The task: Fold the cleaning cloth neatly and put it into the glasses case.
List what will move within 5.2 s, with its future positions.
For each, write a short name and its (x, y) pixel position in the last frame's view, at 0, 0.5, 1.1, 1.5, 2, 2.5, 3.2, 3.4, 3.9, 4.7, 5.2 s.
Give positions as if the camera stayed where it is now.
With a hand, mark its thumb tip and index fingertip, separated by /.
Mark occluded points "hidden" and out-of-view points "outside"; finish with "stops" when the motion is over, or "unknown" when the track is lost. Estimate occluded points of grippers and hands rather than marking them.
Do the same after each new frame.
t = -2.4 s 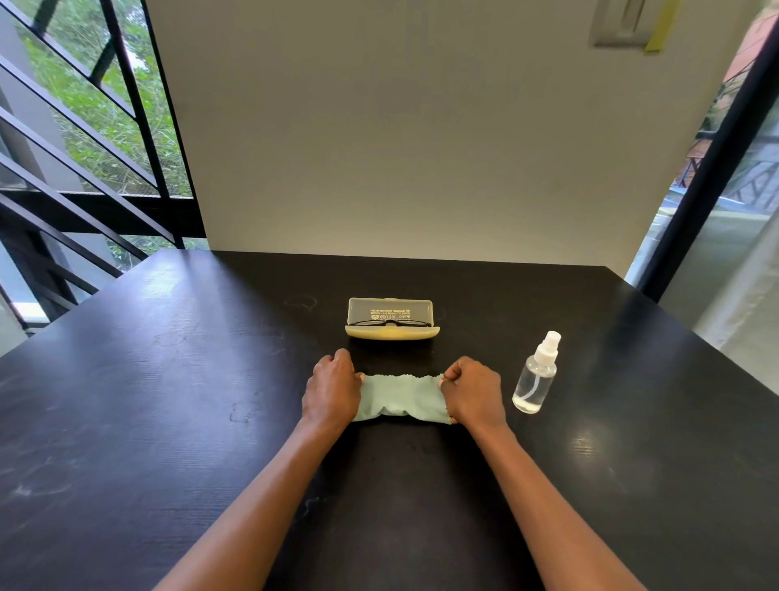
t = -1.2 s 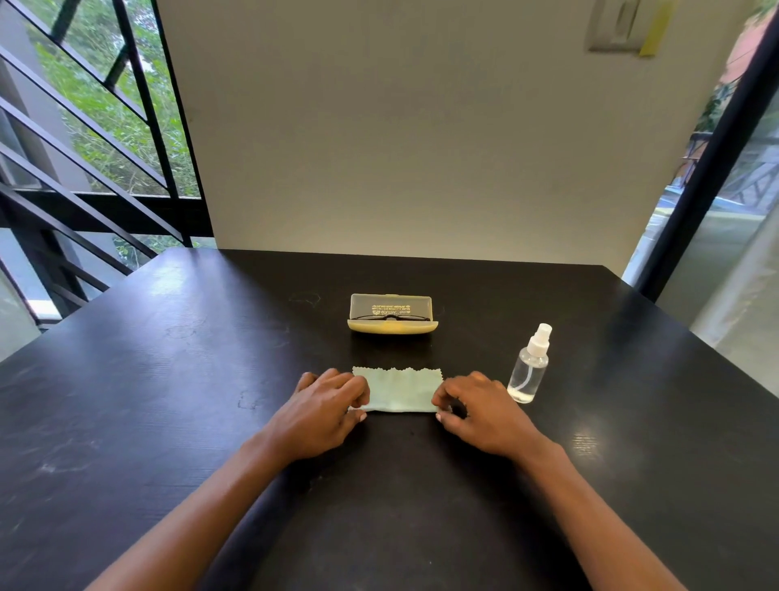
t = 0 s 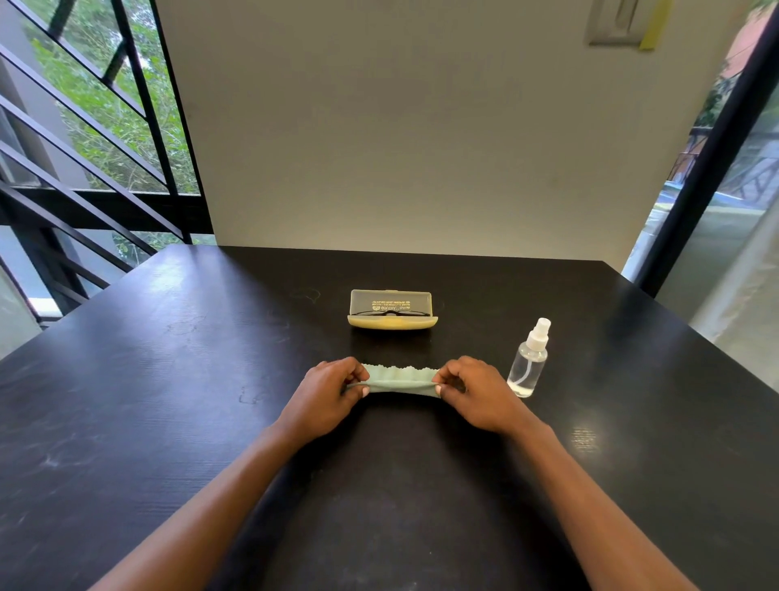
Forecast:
left hand: (366, 384)/(366, 374) (364, 374)/(361, 372) (362, 374)/(353, 369) (368, 387)/(373, 379) (367, 388)/(378, 386) (367, 376)/(373, 373) (362, 359)/(363, 355) (362, 361)/(363, 356) (360, 360)/(361, 360) (365, 358)/(362, 363) (375, 372)/(349, 363)
right hand: (437, 386)/(432, 383) (439, 381)/(437, 376) (439, 382)/(439, 377) (429, 384)/(423, 378) (435, 389)/(423, 388) (439, 382)/(432, 372) (438, 359)/(437, 352) (436, 360)/(437, 356) (443, 364)/(440, 366) (433, 374)/(419, 355) (418, 386)/(401, 357)

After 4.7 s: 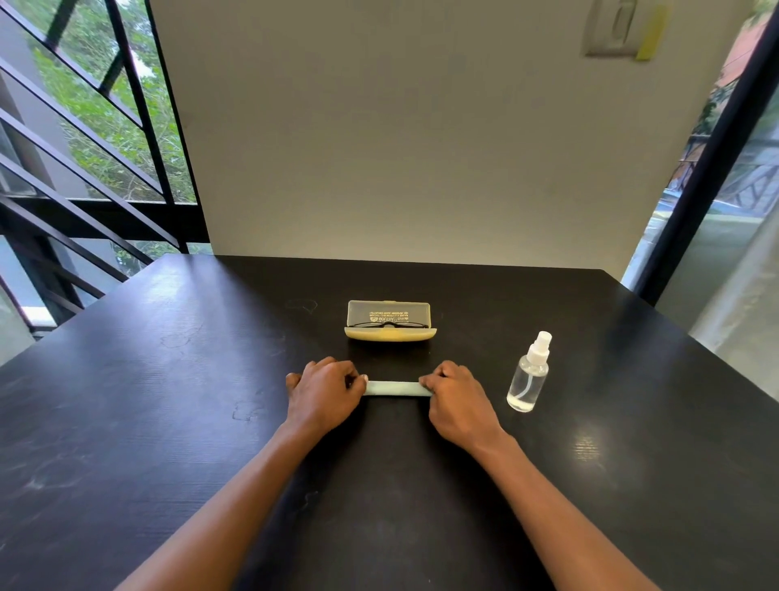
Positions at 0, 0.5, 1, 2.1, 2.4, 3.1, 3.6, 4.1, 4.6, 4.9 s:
light green cleaning cloth: (398, 389) (391, 389) (390, 385) (416, 383) (419, 382) (419, 388) (424, 389) (421, 384) (412, 362) (403, 355)
left hand: (363, 372)/(359, 377) (372, 386)/(347, 376) (375, 374)/(373, 376) (412, 359)/(398, 323) (419, 372)/(393, 327) (402, 375)/(395, 377) (414, 379)/(391, 378) (418, 365)/(413, 365) (402, 354)/(398, 338) (393, 353)/(387, 344)
right hand: (432, 388)/(417, 368) (417, 400)/(399, 370) (413, 403)/(399, 368) (421, 345)/(422, 354) (425, 370)/(431, 360) (440, 384)/(439, 380) (440, 385)/(439, 384) (430, 383)/(433, 381) (412, 351)/(415, 359) (409, 352)/(417, 345)

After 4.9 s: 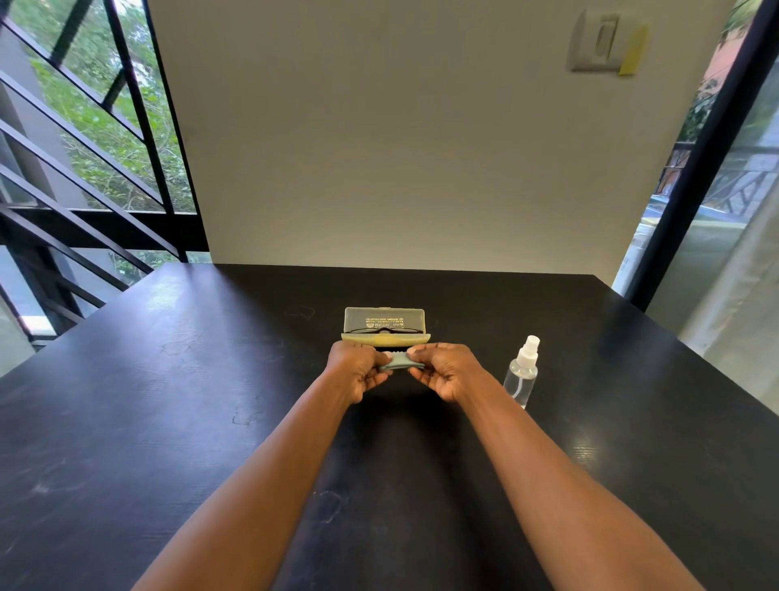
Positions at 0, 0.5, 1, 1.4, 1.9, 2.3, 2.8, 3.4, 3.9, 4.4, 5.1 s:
light green cleaning cloth: (399, 361) (390, 318) (383, 315) (386, 335) (386, 337) (385, 333) (389, 336) hidden hidden hidden hidden
left hand: (389, 359)/(384, 350) (371, 324)/(381, 314) (366, 312)/(372, 307) (367, 325)/(368, 329) (368, 329)/(369, 331) (362, 322)/(367, 322) (337, 340)/(348, 337) (339, 341)/(346, 330) (350, 330)/(348, 327) (360, 350)/(360, 321) (358, 346)/(360, 322)
right hand: (405, 358)/(412, 351) (398, 319)/(404, 314) (400, 311)/(395, 309) (403, 327)/(401, 331) (401, 328)/(399, 328) (404, 307)/(403, 297) (415, 304)/(408, 298) (416, 338)/(403, 324) (398, 356)/(398, 323) (399, 349)/(397, 319) (399, 350)/(397, 323)

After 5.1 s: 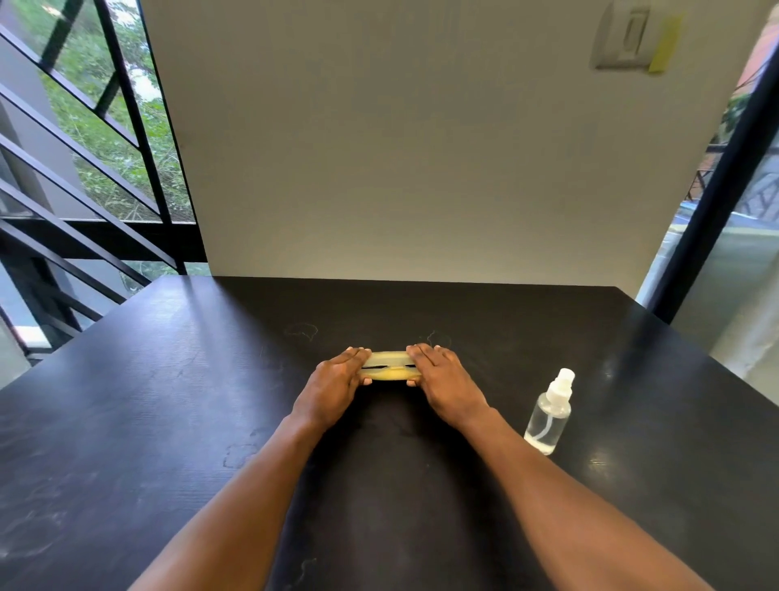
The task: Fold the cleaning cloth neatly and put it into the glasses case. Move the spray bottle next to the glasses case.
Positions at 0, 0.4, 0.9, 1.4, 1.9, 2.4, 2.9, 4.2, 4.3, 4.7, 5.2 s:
yellow translucent glasses case: (389, 366) (390, 368) (394, 376) (398, 397) (402, 409) stops
clear spray bottle with white nozzle: (549, 414) (549, 414) (549, 414) (549, 414) (549, 414) (549, 414) (549, 414) (508, 387) (497, 384) (478, 384) (476, 386)
left hand: (365, 371)/(366, 343) (365, 373)/(366, 346) (361, 368)/(350, 359) (355, 383)/(349, 376) (355, 391)/(354, 389) (349, 379)/(345, 383) (444, 341)/(447, 339) (510, 387)/(503, 367) (499, 384)/(491, 364) (478, 386)/(473, 365) (476, 386)/(467, 364)
right hand: (410, 375)/(406, 344) (408, 377)/(407, 348) (429, 360)/(436, 352) (453, 377)/(444, 372) (460, 388)/(450, 380) (459, 376)/(459, 366) (512, 302)/(503, 295) (526, 378)/(511, 366) (515, 374)/(500, 363) (496, 375)/(480, 365) (498, 374)/(486, 363)

